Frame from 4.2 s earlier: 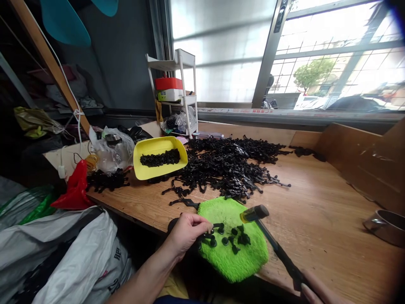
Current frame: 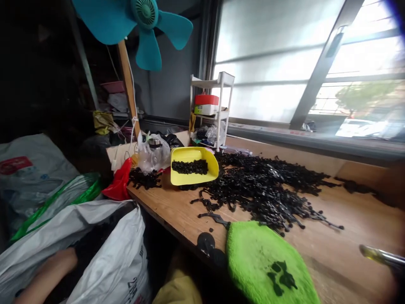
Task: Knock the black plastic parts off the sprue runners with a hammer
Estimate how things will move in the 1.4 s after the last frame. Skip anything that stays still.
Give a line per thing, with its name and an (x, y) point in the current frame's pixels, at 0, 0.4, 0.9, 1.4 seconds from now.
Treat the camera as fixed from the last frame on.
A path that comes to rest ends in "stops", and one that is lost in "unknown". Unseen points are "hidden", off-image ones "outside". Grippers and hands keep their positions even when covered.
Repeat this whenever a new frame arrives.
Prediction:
black plastic sprue runner: (215, 218) (215, 218) (211, 210) (270, 262)

